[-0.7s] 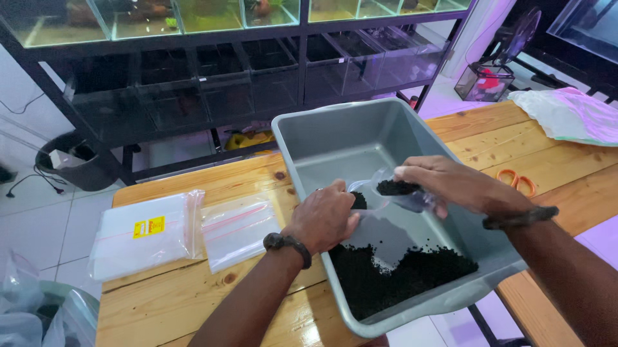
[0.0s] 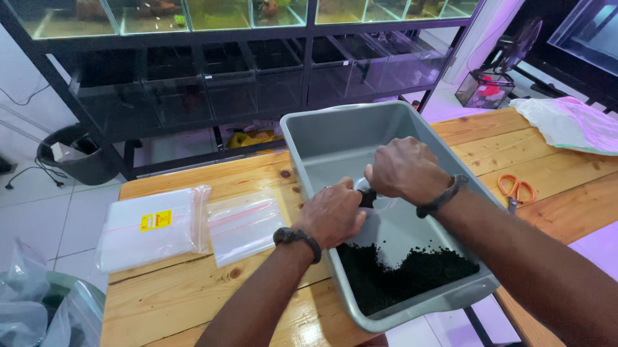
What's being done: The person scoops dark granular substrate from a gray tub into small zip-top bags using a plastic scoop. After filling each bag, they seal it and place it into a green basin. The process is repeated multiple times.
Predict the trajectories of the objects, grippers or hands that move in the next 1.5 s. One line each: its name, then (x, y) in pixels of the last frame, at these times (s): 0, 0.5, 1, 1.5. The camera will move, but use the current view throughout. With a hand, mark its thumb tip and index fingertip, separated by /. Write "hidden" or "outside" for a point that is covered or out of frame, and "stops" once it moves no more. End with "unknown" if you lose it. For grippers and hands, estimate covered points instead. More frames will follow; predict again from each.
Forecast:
clear plastic scoop: (365, 187) (431, 276) (496, 302) (496, 302)
clear zip-top bag with dark substrate: (373, 202) (373, 199) (361, 205) (397, 187)
left hand: (364, 213)/(353, 208) (360, 212)/(350, 209) (351, 200)/(346, 201) (375, 134)/(376, 132)
right hand: (381, 168)/(386, 173) (388, 226)/(416, 232) (389, 185)/(386, 183) (452, 130)/(453, 119)

